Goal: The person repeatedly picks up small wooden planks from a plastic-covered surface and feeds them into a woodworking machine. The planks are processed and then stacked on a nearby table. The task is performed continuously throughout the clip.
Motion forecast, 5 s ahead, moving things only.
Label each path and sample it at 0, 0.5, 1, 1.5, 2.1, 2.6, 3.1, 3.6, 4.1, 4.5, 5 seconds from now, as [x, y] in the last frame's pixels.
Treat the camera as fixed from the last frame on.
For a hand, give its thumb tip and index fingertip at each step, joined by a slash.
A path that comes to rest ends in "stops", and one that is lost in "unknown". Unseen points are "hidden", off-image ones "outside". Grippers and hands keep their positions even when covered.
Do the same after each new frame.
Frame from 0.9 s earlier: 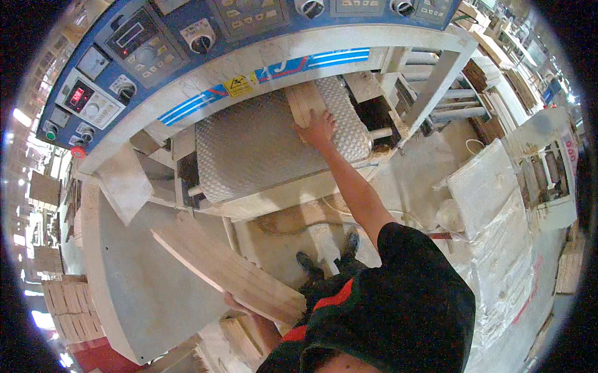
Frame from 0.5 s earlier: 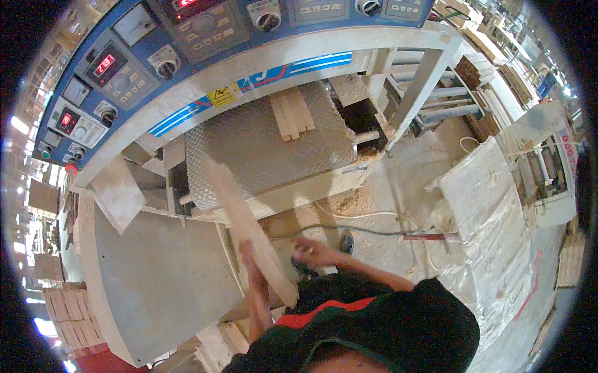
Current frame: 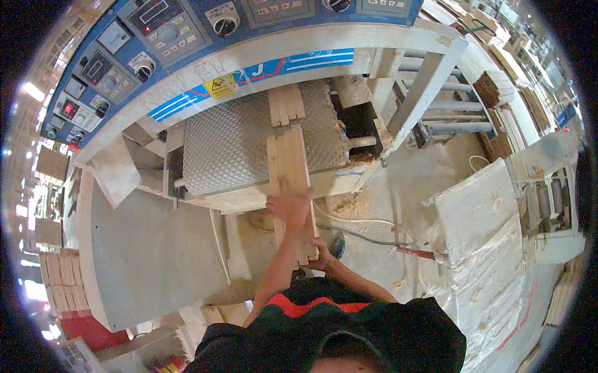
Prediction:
bundle of curved wooden slats: [291, 186] [303, 170] [300, 157] [299, 148] [299, 128] [298, 122] [296, 120] [289, 125] hidden hidden hidden
left hand: [310, 193]/[280, 179] [325, 174]/[292, 160] [321, 162]/[287, 153] [324, 176]/[286, 163] [320, 152]/[285, 140] [319, 145]/[284, 133] [321, 152]/[287, 141] [254, 283]/[242, 285] [236, 324]/[236, 327] [290, 308]/[300, 306] [274, 295]/[282, 292]
right hand: [312, 239]/[296, 241] [326, 217]/[304, 219] [328, 203]/[309, 206] [325, 187]/[302, 187] [390, 229]/[370, 221] [390, 234]/[375, 226] [392, 230]/[377, 225] [304, 228]/[300, 229] [229, 314]/[226, 309] [224, 312]/[213, 314] [230, 312]/[219, 319]

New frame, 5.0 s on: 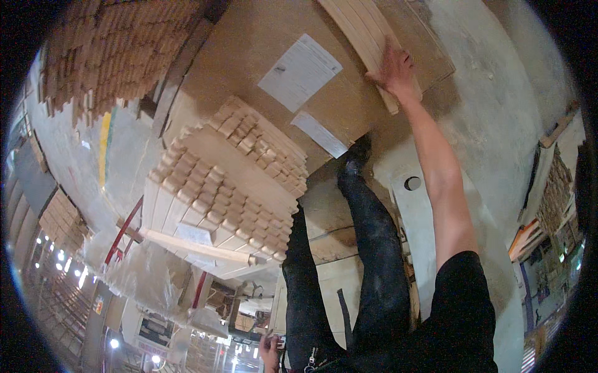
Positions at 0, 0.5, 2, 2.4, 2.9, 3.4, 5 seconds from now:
bundle of curved wooden slats: [370, 39] [336, 154] [224, 327] [257, 363] outside outside [322, 372]
left hand: [276, 338]/[273, 332] [237, 321]/[233, 314] [151, 278]/[170, 267] [210, 346]/[222, 323] outside [311, 370]/outside [326, 361]/[317, 354]
right hand: [370, 73]/[388, 38] [350, 185]/[348, 146] [269, 343]/[241, 335] [252, 371]/outside [264, 370]/outside [312, 370]/[302, 371] [324, 366]/[314, 366]

